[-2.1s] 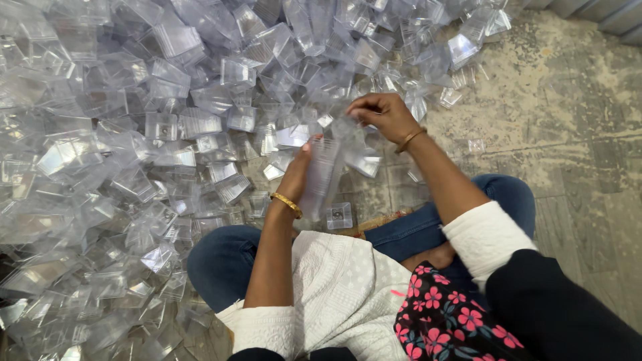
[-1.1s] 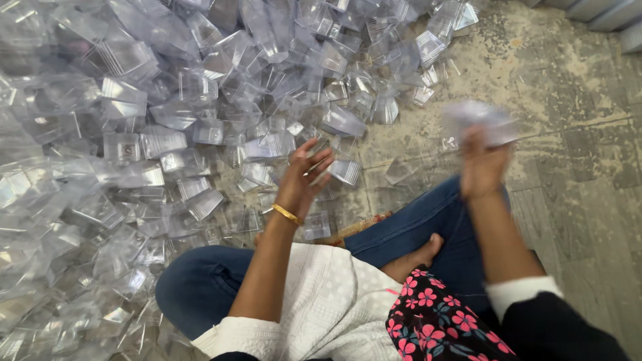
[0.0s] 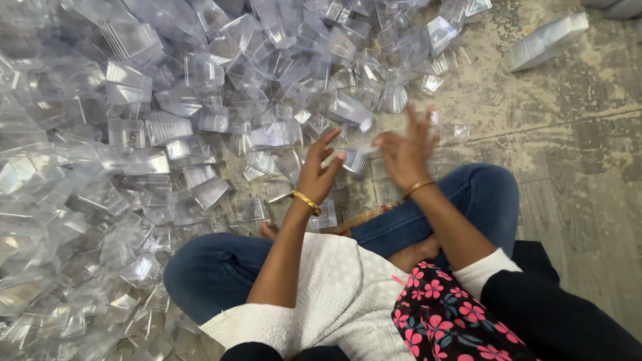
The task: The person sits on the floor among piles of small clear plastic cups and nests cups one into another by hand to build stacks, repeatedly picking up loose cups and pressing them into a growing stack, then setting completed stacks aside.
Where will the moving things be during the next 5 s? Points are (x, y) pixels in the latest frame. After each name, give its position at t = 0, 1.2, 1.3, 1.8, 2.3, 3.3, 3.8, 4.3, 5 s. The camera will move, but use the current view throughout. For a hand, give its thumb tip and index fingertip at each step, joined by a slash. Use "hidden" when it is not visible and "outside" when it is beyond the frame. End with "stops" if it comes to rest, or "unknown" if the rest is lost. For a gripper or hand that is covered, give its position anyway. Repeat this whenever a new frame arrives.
tall stack of clear cups: hidden (321, 170) (336, 179) (316, 167) (345, 181) (301, 155) (307, 164) (326, 178) (316, 169)
short bunch of ribbed clear cups: (354, 161) (354, 161) (357, 163) (368, 170) (356, 172) hidden hidden hidden hidden
short stack of clear cups: (351, 111) (351, 111) (351, 111) (351, 111) (351, 111) (389, 141) (399, 149) (391, 147) (394, 142)
left hand: (339, 155)/(338, 138) (329, 162)/(323, 153) (336, 167)/(338, 151) (305, 142)/(314, 147) (338, 169)/(336, 152) (270, 142)/(279, 125) (274, 138)/(303, 132) (319, 152)/(334, 149) (302, 143)/(316, 138)
right hand: (383, 145)/(382, 147) (378, 160)/(377, 148) (356, 164)/(351, 153) (375, 152)/(373, 147) (368, 152)/(359, 147) (388, 153)/(397, 133) (402, 164)/(412, 135) (405, 154)/(399, 143) (395, 154)/(407, 125)

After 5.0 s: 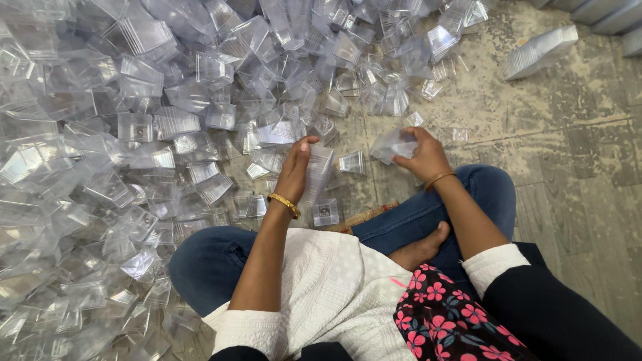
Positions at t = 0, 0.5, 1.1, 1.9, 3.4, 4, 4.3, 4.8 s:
tall stack of clear cups: (316, 172) (338, 203) (339, 193) (322, 181) (539, 56) stops
short stack of clear cups: (393, 146) (355, 187) hidden hidden hidden hidden hidden hidden
short stack of clear cups: (278, 133) (278, 133) (278, 133) (278, 133) (278, 133) (278, 133) (278, 133) (292, 120)
left hand: (304, 144)/(317, 141) (343, 177)/(350, 151) (341, 168)/(345, 151) (319, 154)/(324, 141) (295, 160)/(300, 153) (295, 189)/(256, 158) (294, 164)/(267, 138) (283, 215)/(274, 193)
right hand: (394, 159)/(405, 131) (377, 197)/(358, 159) (368, 165)/(361, 159) (381, 108)/(379, 109) (456, 71)/(471, 58) (394, 116)/(388, 108) (335, 206)/(330, 197) (310, 163)/(299, 142)

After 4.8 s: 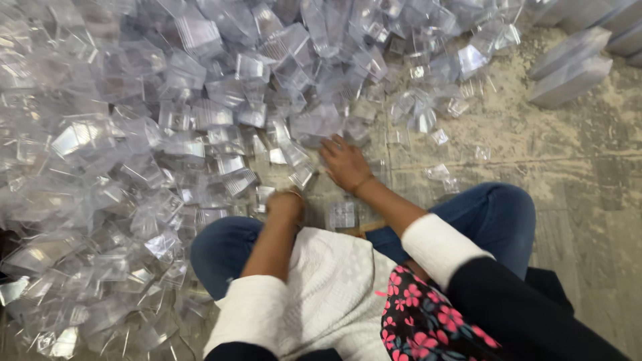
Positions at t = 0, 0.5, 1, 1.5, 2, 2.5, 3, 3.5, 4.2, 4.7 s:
tall stack of clear cups: hidden (292, 159) (281, 150) (340, 175) (331, 167) (326, 161) (331, 158) (336, 170) stops
short stack of clear cups: (317, 123) (378, 162) (382, 164) (382, 164) (382, 164) (381, 163) (382, 164) (372, 147) (364, 146) (363, 157)
left hand: (297, 217)/(290, 194) (296, 161)/(284, 148) (271, 136)/(274, 133) (334, 156)/(335, 146) (326, 141)/(341, 144) (319, 134)/(326, 150) (325, 134)/(334, 144) (336, 143)/(347, 156) (344, 148)/(349, 150) (337, 142)/(355, 148)
right hand: (329, 169)/(320, 147) (378, 176)/(381, 165) (343, 179)/(341, 175) (349, 159)/(346, 152) (410, 137)/(405, 135) (383, 161)/(397, 141) (373, 177)/(389, 156) (383, 170)/(384, 134) (373, 166)/(370, 133) (379, 177)/(367, 140)

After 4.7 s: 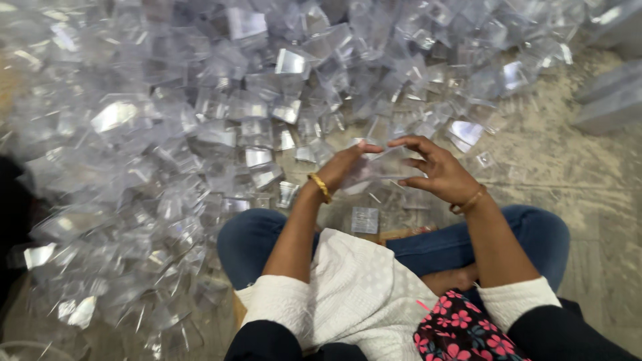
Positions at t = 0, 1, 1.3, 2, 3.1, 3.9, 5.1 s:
tall stack of clear cups: (361, 172) (342, 165) (351, 177) (344, 178) (335, 175) (330, 179) (352, 181)
few nested clear cups: (366, 149) (366, 149) (366, 149) (366, 149) (388, 155) hidden hidden
left hand: (363, 144)/(380, 152) (334, 131)/(343, 144) (357, 156)/(355, 152) (353, 150)/(349, 150) (335, 138)/(345, 139) (330, 139)/(338, 140) (354, 151)/(362, 140)
right hand: (403, 185)/(395, 146) (409, 173)/(410, 165) (418, 161)/(419, 159) (419, 142)/(417, 143) (398, 148)/(396, 146) (380, 132)/(379, 123) (392, 143)/(387, 139)

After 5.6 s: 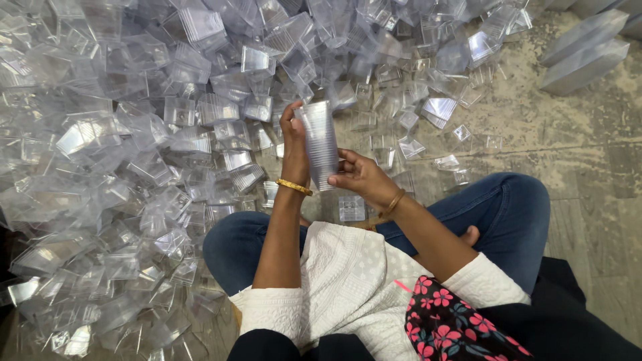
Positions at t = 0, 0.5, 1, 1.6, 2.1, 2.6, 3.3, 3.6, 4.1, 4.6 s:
tall stack of clear cups: (320, 145) (334, 137) (334, 140) (318, 151) (467, 139) (537, 128) (595, 45) stops
left hand: (292, 122)/(301, 105) (304, 126)/(301, 108) (299, 129)/(291, 107) (275, 129)/(302, 107) (324, 140)/(337, 128) (296, 142)/(313, 140) (297, 151)/(313, 151) (309, 150)/(320, 148) (340, 150)/(339, 134) (307, 121)/(305, 108)
right hand: (333, 181)/(330, 150) (336, 181)/(358, 140) (343, 178)/(359, 143) (336, 193)/(348, 143) (462, 157)/(495, 121) (539, 135)/(558, 118) (617, 84)/(594, 96) (572, 85)/(567, 84) (414, 114)/(417, 102) (383, 171)/(373, 158)

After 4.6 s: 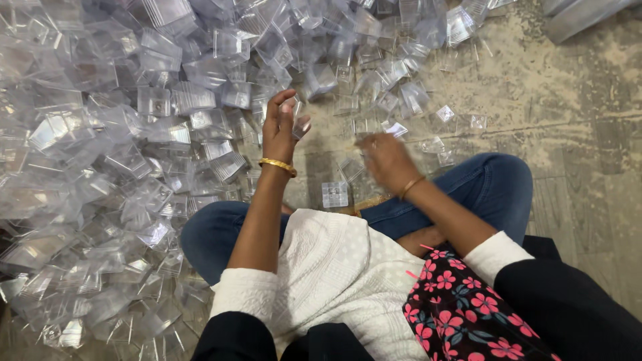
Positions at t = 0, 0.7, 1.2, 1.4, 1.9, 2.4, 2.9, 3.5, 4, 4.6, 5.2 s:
growing stack of clear cups: (296, 117) (326, 158) (332, 151) (327, 148) (318, 149) (324, 146) (334, 155) (321, 149) (332, 154) (340, 154) (338, 169)
few nested clear cups: (413, 97) (413, 97) (413, 97) (413, 97) (413, 97) (413, 97) (413, 97) (416, 110) (391, 120) hidden hidden
left hand: (291, 109)/(289, 95) (317, 136)/(334, 117) (333, 157)/(321, 101) (341, 149)/(323, 104) (304, 123)/(312, 114) (315, 130)/(319, 123) (339, 146)/(334, 126) (322, 127)/(321, 132) (341, 139)/(339, 125) (338, 129)/(338, 130) (343, 146)/(344, 129)
right hand: (372, 156)/(361, 143) (371, 134)/(372, 117) (391, 138)/(390, 124) (366, 153)/(358, 134) (368, 126)/(363, 122) (347, 117)/(341, 97) (355, 140)/(346, 144) (429, 110)/(429, 103) (391, 117)/(389, 115) (429, 153)/(434, 148) (373, 144)/(365, 136)

